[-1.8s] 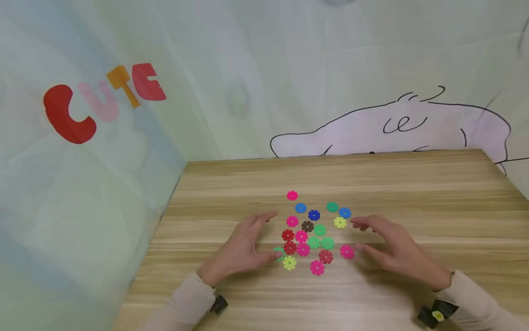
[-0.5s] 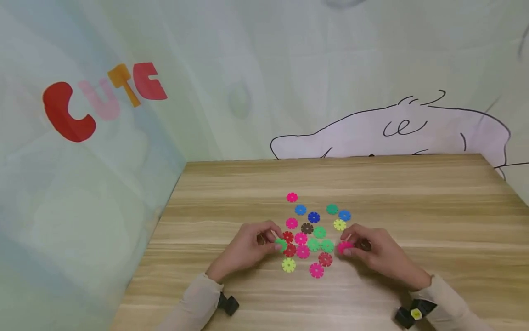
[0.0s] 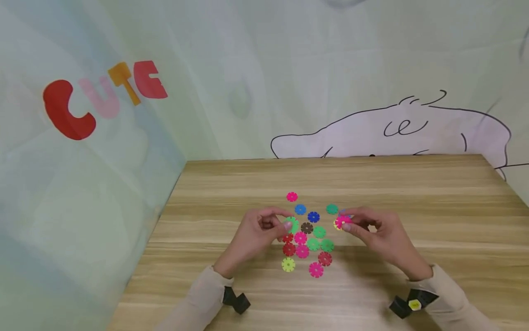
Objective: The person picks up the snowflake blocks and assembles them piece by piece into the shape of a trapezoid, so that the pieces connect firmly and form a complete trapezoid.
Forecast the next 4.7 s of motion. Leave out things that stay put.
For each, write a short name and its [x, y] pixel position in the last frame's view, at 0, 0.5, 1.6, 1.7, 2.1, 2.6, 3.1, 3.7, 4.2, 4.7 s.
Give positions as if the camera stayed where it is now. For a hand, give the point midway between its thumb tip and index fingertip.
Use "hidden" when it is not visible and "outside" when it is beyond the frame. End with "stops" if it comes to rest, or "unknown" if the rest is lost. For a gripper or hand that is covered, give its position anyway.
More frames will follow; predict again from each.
light green snowflake block: [292, 225] [301, 219] [310, 222] [310, 222] [313, 223] [315, 226] [314, 224] [315, 222] [309, 216] [310, 216]
pink snowflake block: [343, 222] [338, 219] [327, 223] [328, 224] [329, 224] [329, 227] [325, 226] [328, 222] [322, 215] [323, 215]
left hand: [283, 221] [292, 215] [301, 217] [302, 217] [305, 219] [306, 222] [306, 221] [307, 217] [300, 210] [300, 210]
right hand: [331, 222] [327, 218] [319, 223] [319, 223] [320, 224] [320, 226] [316, 228] [320, 219] [340, 201] [335, 211]

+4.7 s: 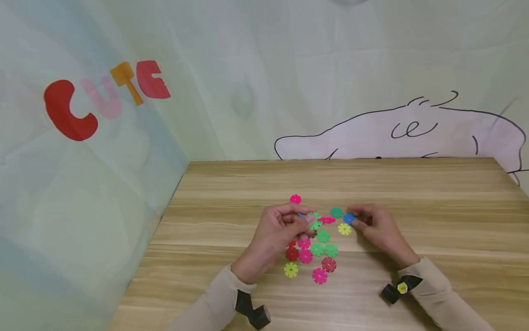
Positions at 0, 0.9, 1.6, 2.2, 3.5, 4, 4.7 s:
light blue snowflake block: [350, 219] [350, 216] [342, 213] [343, 215] [338, 220] stops
right hand: [340, 214] [339, 210] [330, 211] [333, 212] [328, 217] [335, 200] [330, 209]

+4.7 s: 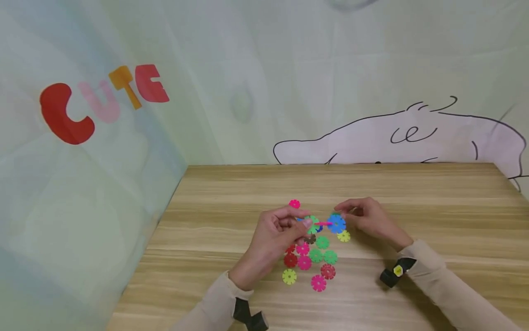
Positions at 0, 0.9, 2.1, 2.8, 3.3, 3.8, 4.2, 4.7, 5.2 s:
light green snowflake block: [312, 224] [313, 226] [311, 224] [307, 221] [310, 224] [300, 224] [294, 232] [291, 229] [290, 230]
pink snowflake block: [324, 223] [325, 225] [322, 222] [319, 219] [322, 222] [315, 224] [306, 228] [303, 225] [301, 226]
light blue snowflake block: [336, 223] [337, 226] [334, 222] [331, 218] [334, 221] [325, 223] [319, 228] [316, 225] [314, 225]
teal green snowflake block: [336, 216] [336, 216] [344, 214] [350, 216] [348, 217] [339, 220] [332, 224] [328, 220] [327, 221]
left hand: [301, 218] [303, 219] [300, 218] [297, 216] [300, 218] [306, 217] [312, 223] [308, 220] [308, 220]
right hand: [329, 214] [330, 215] [333, 213] [339, 214] [337, 218] [330, 221] [323, 226] [332, 217] [332, 225]

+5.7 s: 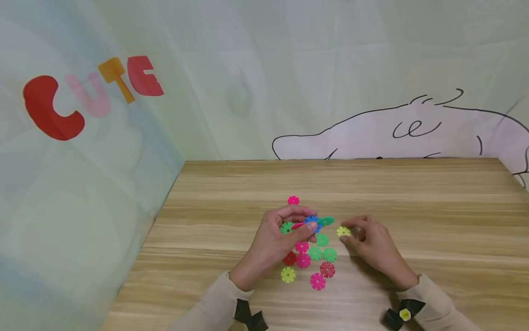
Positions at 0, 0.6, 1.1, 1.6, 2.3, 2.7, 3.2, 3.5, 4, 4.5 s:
light blue snowflake block: [312, 224] [311, 223] [311, 222] [313, 225] [317, 229] [315, 229] [313, 230] [309, 236] [308, 238] [295, 223]
teal green snowflake block: [326, 222] [325, 221] [325, 220] [327, 223] [330, 228] [328, 230] [327, 232] [323, 229] [315, 226] [308, 222]
yellow snowflake block: [344, 232] [344, 227] [349, 219] [347, 223] [346, 226] [341, 230] [340, 231] [335, 235] [333, 237] [319, 218]
left hand: [306, 219] [305, 219] [305, 219] [308, 221] [311, 226] [312, 228] [312, 226] [316, 232] [317, 232] [305, 216]
right hand: [331, 230] [329, 225] [335, 215] [334, 219] [330, 224] [326, 225] [328, 222] [325, 226] [324, 226] [325, 221]

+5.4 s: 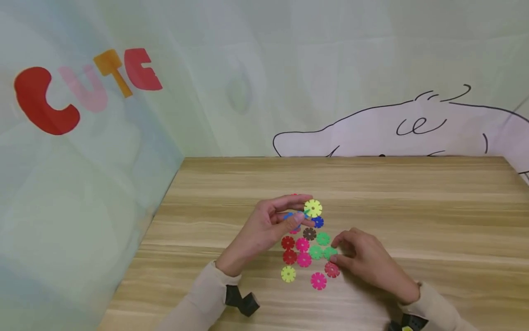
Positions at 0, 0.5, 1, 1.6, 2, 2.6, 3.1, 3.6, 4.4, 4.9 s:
light green snowflake block: hidden hidden hidden hidden hidden hidden hidden hidden [283, 262] [290, 272]
pink snowflake block: hidden hidden hidden hidden hidden hidden hidden hidden [291, 253] [297, 262]
light blue snowflake block: [289, 217] [292, 217] [293, 218] [295, 223] [297, 226] [300, 234] [299, 237] [298, 241] [302, 245] [307, 253]
teal green snowflake block: [304, 215] [305, 215] [306, 216] [310, 222] [313, 225] hidden hidden hidden hidden hidden
yellow snowflake block: [313, 209] [315, 210] [316, 212] [319, 218] [322, 222] [326, 232] [325, 234] [324, 235] [321, 226] [324, 230]
light green snowflake block: [330, 253] [330, 250] [333, 236] [341, 217] [340, 218] [340, 227] stops
left hand: [298, 207] [300, 209] [302, 210] [305, 216] [308, 219] [312, 229] [313, 229] [311, 232] [308, 223] [312, 228]
right hand: [320, 251] [318, 250] [321, 237] [329, 217] [327, 217] [327, 228] [325, 228] [325, 229] [333, 227] [329, 231]

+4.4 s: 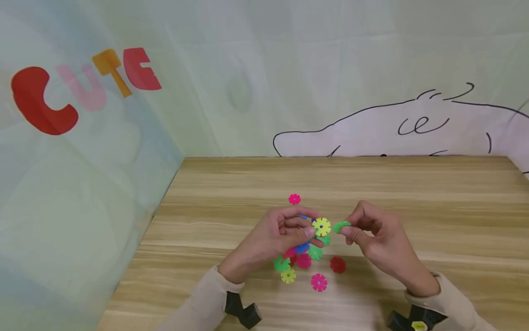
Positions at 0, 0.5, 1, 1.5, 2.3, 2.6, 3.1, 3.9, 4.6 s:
light green snowflake block: [282, 264] [289, 274] [287, 271] [282, 272] [276, 263] [276, 264] [277, 265] [277, 265] [278, 273]
pink snowflake block: [290, 254] [296, 263] [294, 261] [289, 263] [282, 254] [282, 254] [281, 254] [282, 260] [283, 265]
light blue snowflake block: [302, 246] [307, 254] [306, 254] [299, 256] [291, 247] [291, 247] [290, 246] [291, 251] [291, 255]
yellow snowflake block: [322, 226] [324, 231] [321, 231] [313, 233] [305, 222] [304, 222] [304, 222] [306, 228] [303, 232]
light green snowflake block: [341, 227] [339, 227] [335, 229] [327, 232] [318, 222] [317, 222] [317, 220] [319, 228] [317, 231]
red snowflake block: [338, 265] [338, 265] [338, 265] [338, 265] [339, 266] [340, 263] [338, 241] [335, 229] [330, 231]
right hand: [333, 227] [329, 232] [322, 232] [323, 238] [325, 265] [327, 259] [326, 235] [324, 224] [322, 223]

